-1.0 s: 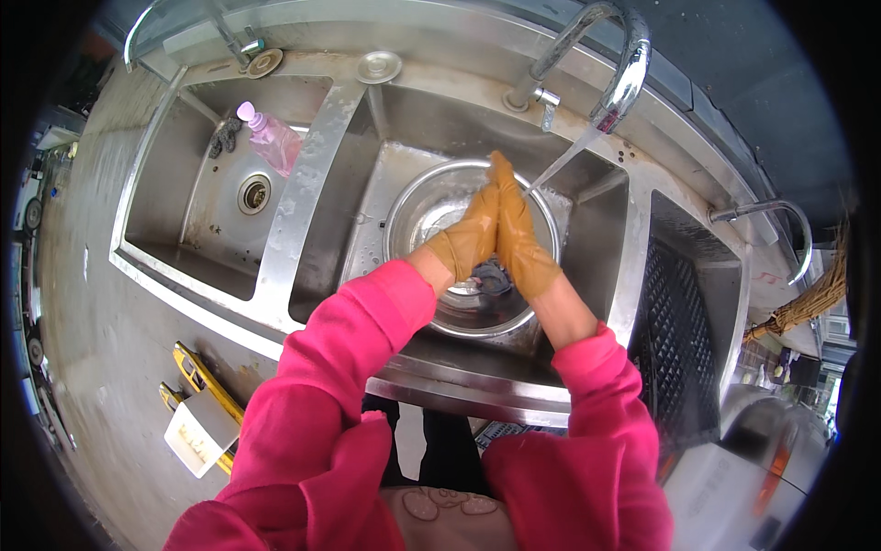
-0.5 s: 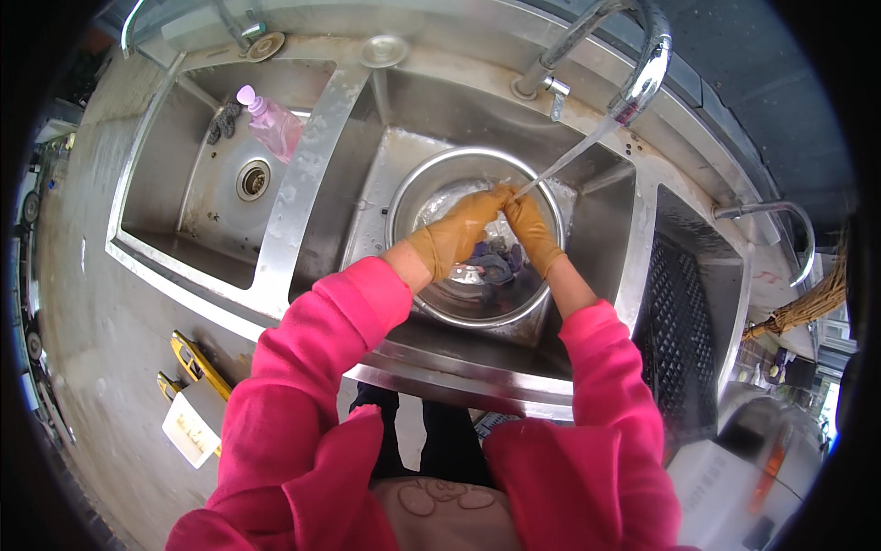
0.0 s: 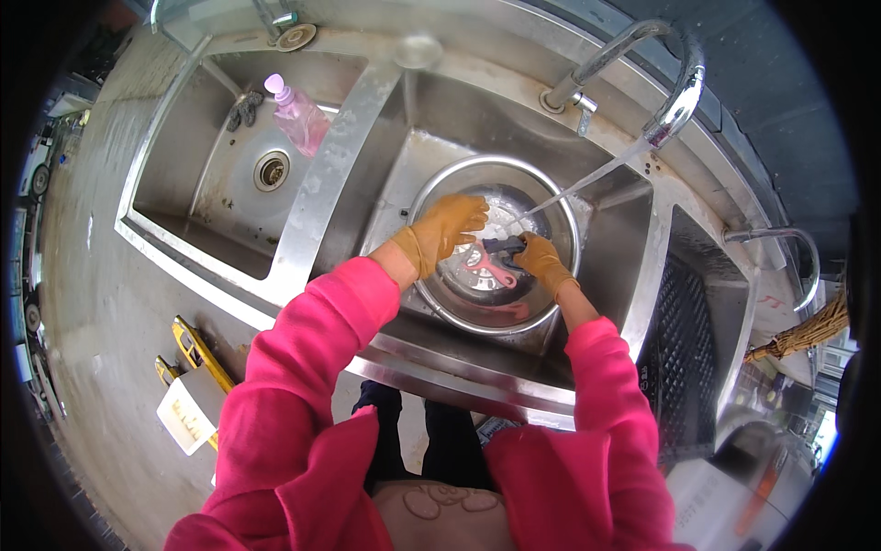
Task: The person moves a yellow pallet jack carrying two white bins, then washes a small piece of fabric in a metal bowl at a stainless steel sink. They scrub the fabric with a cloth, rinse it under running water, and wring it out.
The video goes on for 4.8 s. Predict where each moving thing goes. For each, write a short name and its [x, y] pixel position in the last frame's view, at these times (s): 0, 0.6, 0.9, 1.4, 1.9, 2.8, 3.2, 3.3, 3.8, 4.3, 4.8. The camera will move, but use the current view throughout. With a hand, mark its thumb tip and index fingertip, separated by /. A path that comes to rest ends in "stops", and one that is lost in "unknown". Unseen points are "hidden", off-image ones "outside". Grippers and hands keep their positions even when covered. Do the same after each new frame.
blue-gray and purple cloth: [505, 248] [530, 197] [538, 188] [529, 214] [531, 230] [536, 205] [536, 202] [535, 198] [530, 209] [531, 212] [535, 216]
left hand: [486, 200]/[489, 208] [534, 193]/[540, 193] [531, 190]/[538, 189] [513, 183]/[529, 197] [533, 174]/[535, 189] [519, 187]/[531, 198] [505, 168]/[516, 182] [508, 175]/[522, 190] [513, 180]/[525, 195] [514, 177]/[525, 191] [520, 174]/[535, 195]
right hand: [515, 255]/[521, 238] [518, 194]/[525, 181] [531, 182]/[533, 174] [527, 187]/[525, 192] [536, 192]/[516, 198] [527, 187]/[526, 194] [542, 189]/[535, 188] [534, 189]/[534, 184] [518, 198]/[521, 199] [513, 202]/[517, 204] [548, 182]/[536, 189]

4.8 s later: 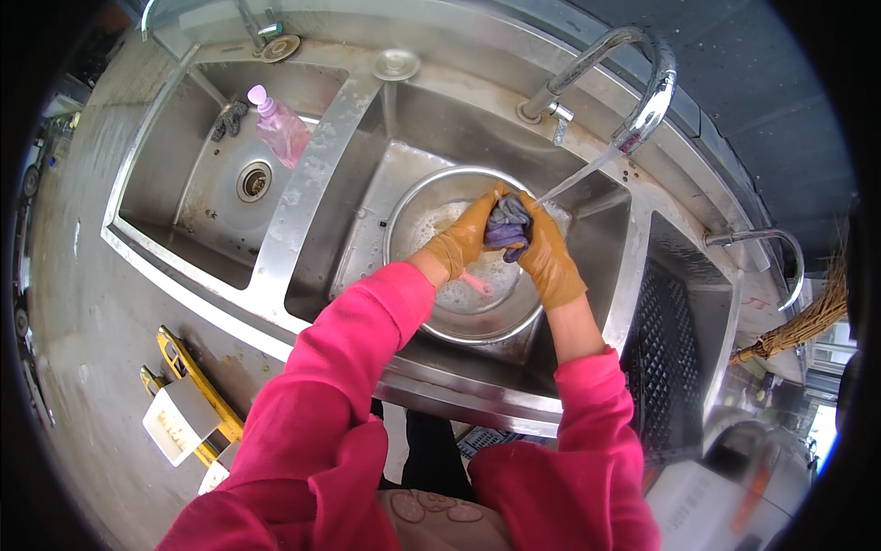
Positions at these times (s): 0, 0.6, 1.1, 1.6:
blue-gray and purple cloth: [507, 226] [494, 241] [497, 235] [496, 231]
left hand: [496, 184]/[511, 205] [496, 201]/[505, 217] [505, 216]/[498, 210] [502, 211]/[493, 207]
right hand: [524, 192]/[512, 199] [507, 199]/[504, 206] [522, 201]/[506, 209] [527, 215]/[520, 224]

